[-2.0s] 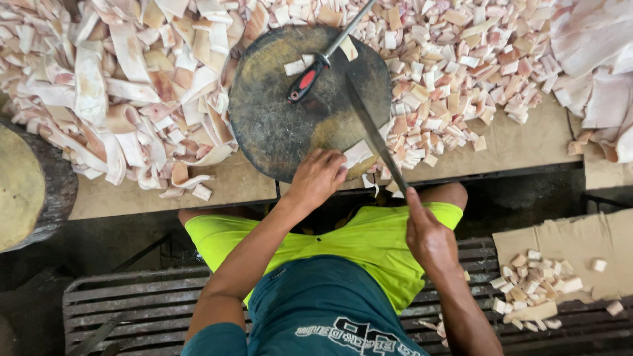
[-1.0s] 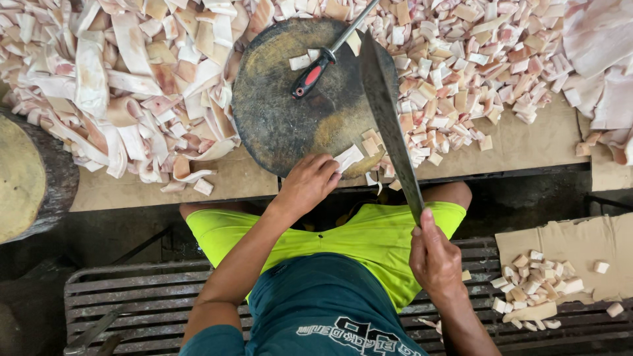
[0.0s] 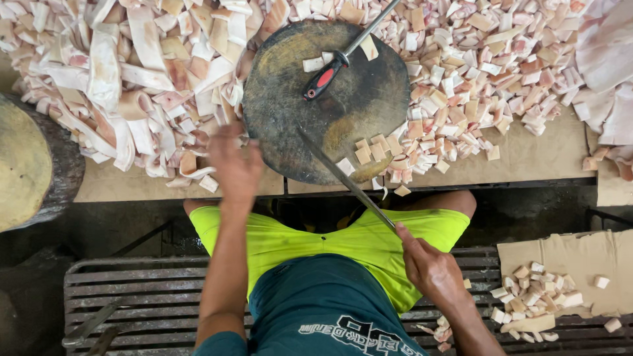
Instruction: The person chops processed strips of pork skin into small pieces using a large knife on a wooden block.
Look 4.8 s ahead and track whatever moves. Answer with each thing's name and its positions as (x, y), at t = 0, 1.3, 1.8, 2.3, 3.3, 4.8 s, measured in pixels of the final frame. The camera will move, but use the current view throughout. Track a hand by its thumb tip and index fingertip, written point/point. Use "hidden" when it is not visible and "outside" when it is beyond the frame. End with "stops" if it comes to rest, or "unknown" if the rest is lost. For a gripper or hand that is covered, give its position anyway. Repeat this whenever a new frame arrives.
large machete-like knife: (361, 195) (420, 136) (420, 133) (420, 143) (411, 157) (388, 154)
long curved pork skin strip: hidden hidden (189, 24) (254, 132) (352, 157) (358, 155)
long flat white pork skin strip: hidden hidden hidden (190, 62) (221, 67) (221, 67)
wide tan pork skin strip: hidden hidden hidden (255, 101) (277, 101) (277, 101)
left hand: (254, 143)/(237, 125) outside (186, 49)/(176, 36) (241, 108)/(228, 67) (313, 171)/(327, 160) (328, 182)/(325, 158)
right hand: (409, 249)/(401, 222) (423, 187)/(434, 163) (424, 188)/(434, 165) (423, 198)/(433, 174) (418, 214)/(429, 188) (414, 221)/(418, 193)

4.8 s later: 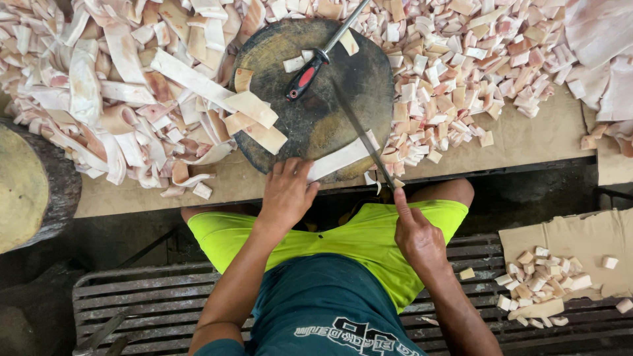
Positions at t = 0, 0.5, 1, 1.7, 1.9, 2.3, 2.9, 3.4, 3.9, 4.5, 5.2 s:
large machete-like knife: (373, 153) (369, 156) (372, 155) (351, 161) (364, 151) (353, 168) (368, 157) (364, 168) (432, 123) (389, 153) (386, 130)
honing steel with red and black handle: (329, 46) (329, 46) (329, 46) (329, 46) (329, 46) (329, 46) (329, 46) (329, 46) (333, 44) (309, 57) (340, 128)
long curved pork skin strip: (342, 157) (335, 161) (337, 165) (336, 159) (337, 157) (334, 162) (331, 166) (332, 165) hidden hidden hidden
left hand: (315, 186)/(310, 163) (307, 189)/(307, 168) (319, 185)/(318, 170) (327, 182)/(326, 174) (328, 181)/(326, 172) (329, 179)/(325, 173) (319, 182)/(320, 172) (311, 176)/(313, 167) (313, 84)/(300, 66) (293, 106)/(284, 112) (281, 201)/(278, 197)
right hand: (405, 218)/(406, 191) (402, 224)/(399, 196) (406, 222)/(406, 194) (393, 229)/(390, 200) (400, 223)/(398, 197) (394, 235)/(389, 205) (405, 240)/(408, 212) (402, 244)/(403, 214) (440, 179)/(452, 162) (381, 229)/(382, 224) (404, 213)/(401, 209)

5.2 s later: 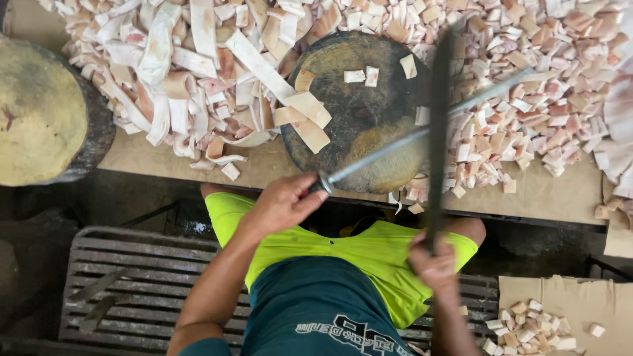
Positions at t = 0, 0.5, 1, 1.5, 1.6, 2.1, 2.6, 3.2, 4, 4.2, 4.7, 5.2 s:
large machete-like knife: (437, 153) (360, 149) (538, 143) (405, 130) (441, 92) (575, 190) (333, 158) (560, 176) (364, 182) (335, 183) (460, 144) (410, 156)
honing steel with red and black handle: (405, 140) (395, 127) (366, 191) (392, 117) (417, 155) (398, 179) (448, 162) (457, 180) (367, 176) (431, 183) (269, 13) (274, 8)
left hand: (326, 194)/(321, 190) (333, 186)/(323, 187) (308, 235)/(306, 230) (323, 192)/(318, 189) (334, 207)/(332, 203) (314, 227)/(312, 221) (348, 207)/(345, 202) (357, 209)/(350, 202) (327, 221)/(324, 218) (342, 227)/(342, 221) (261, 42)/(251, 43) (238, 50)/(259, 30)
right hand: (432, 237)/(431, 233) (382, 231)/(388, 226) (490, 225)/(496, 225) (396, 219)/(400, 216) (403, 206)/(408, 204) (499, 211)/(500, 213) (406, 221)/(416, 214) (440, 208)/(458, 205) (474, 219)/(483, 223) (424, 223)/(434, 216) (431, 221)/(435, 219) (404, 208)/(401, 197)

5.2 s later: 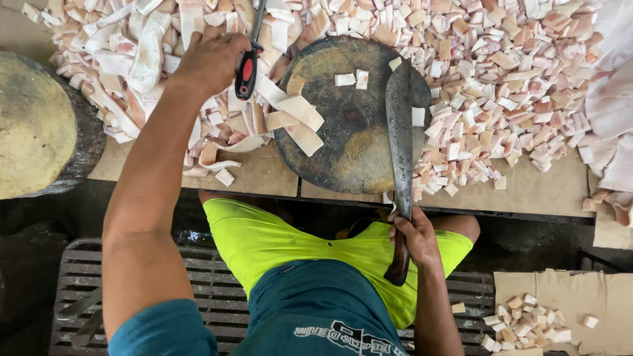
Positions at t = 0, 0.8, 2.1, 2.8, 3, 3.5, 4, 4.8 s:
large machete-like knife: (402, 166) (438, 176) (413, 166) (441, 156) (409, 169) (425, 161) (430, 163) (432, 174)
long flat white pork skin strip: (265, 87) (366, 155) (396, 176) (395, 176) (395, 177) (389, 174) (387, 174) hidden
left hand: (226, 68)/(246, 47) (321, 142)/(328, 125) (359, 196)/(362, 179) (362, 195)/(364, 182) (364, 195)/(365, 182) (368, 189)/(368, 180) (375, 189)/(371, 180) (298, 117)/(310, 92)
right hand: (398, 218)/(395, 207) (426, 228)/(446, 203) (433, 237)/(438, 212) (439, 239)/(451, 218) (431, 241)/(436, 214) (442, 242)/(451, 220) (440, 248)/(454, 227) (452, 229)/(449, 208)

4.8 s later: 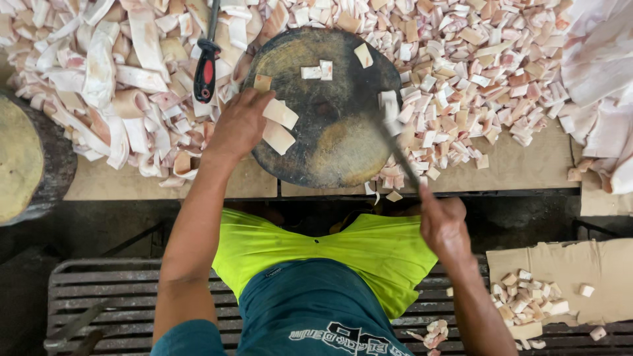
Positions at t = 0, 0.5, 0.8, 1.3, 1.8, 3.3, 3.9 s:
large machete-like knife: (401, 158) (419, 154) (395, 151) (391, 153) (388, 155) (420, 155) (404, 153)
wide tan pork skin strip: (279, 113) (353, 142) (365, 159) (363, 161) (359, 162) hidden hidden
thick tan pork skin strip: (278, 137) (278, 137) (278, 137) (278, 137) (278, 137) (357, 151) (363, 161)
left hand: (262, 118)/(270, 92) (342, 142)/(339, 127) (350, 164)/(349, 148) (332, 168)/(346, 158) (333, 168)/(345, 161) (341, 153)/(340, 132) (347, 179)/(347, 154)
right hand: (426, 210)/(420, 190) (422, 215)/(431, 190) (407, 216)/(417, 191) (415, 224)/(417, 198) (412, 226)/(413, 201) (421, 214)/(432, 190) (414, 228)/(422, 206)

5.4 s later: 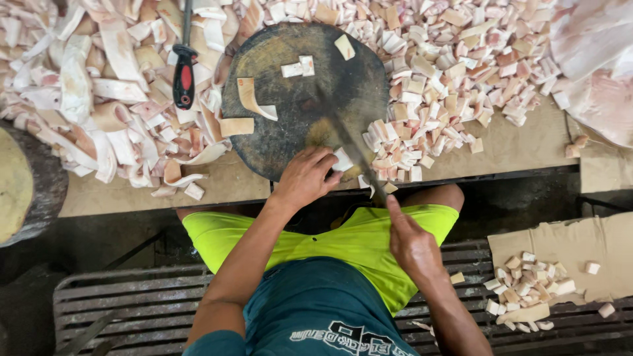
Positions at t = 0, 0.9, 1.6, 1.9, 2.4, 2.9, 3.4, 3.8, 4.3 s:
large machete-like knife: (360, 161) (366, 165) (398, 141) (426, 122) (379, 142) (353, 157) (350, 161) (355, 178) (408, 136)
curled tan pork skin strip: (249, 99) (252, 101) (352, 141) (355, 152) (355, 153) (347, 157) (339, 161) stops
short tan pork skin strip: (236, 127) (236, 127) (236, 127) (236, 127) (236, 127) (236, 127) (236, 127) (239, 119) (330, 132)
left hand: (338, 175)/(332, 162) (243, 102)/(251, 81) (343, 158)/(346, 141) (341, 170)/(346, 159) (349, 167)/(346, 150) (340, 173)/(333, 160) (337, 175)/(328, 164) (240, 131)/(236, 100) (319, 135)/(324, 121)
right hand: (396, 225)/(393, 195) (411, 212)/(405, 190) (409, 201)/(418, 176) (426, 209)/(442, 190) (407, 213)/(413, 191) (396, 223)/(397, 196) (391, 226)/(387, 199) (405, 225)/(395, 198) (424, 207)/(430, 180)

